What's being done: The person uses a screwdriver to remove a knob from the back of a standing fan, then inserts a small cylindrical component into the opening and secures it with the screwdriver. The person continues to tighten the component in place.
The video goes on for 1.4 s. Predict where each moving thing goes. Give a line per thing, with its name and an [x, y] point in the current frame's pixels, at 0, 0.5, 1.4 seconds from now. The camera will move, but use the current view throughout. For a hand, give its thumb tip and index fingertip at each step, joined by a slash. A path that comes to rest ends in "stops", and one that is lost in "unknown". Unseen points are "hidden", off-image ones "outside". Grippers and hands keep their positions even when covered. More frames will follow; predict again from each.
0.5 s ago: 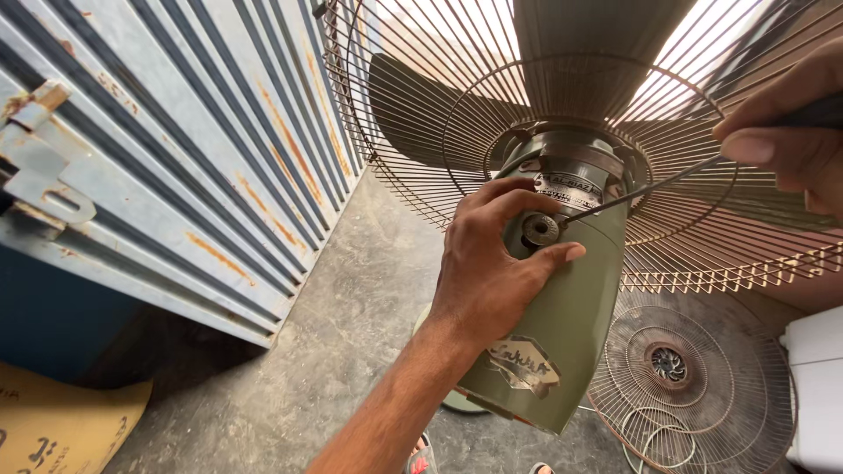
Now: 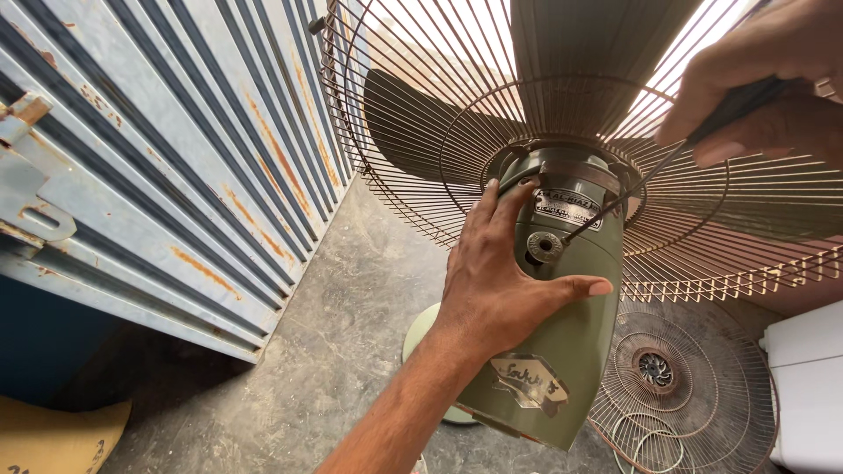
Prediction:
black-handled screwdriver: [685, 145] [655, 175] [667, 176]
left hand: [609, 297]/[525, 185] [607, 294]/[506, 182] [611, 290]/[513, 181]
right hand: [695, 153]/[672, 136] [688, 181]/[658, 170] [658, 178]/[697, 171]

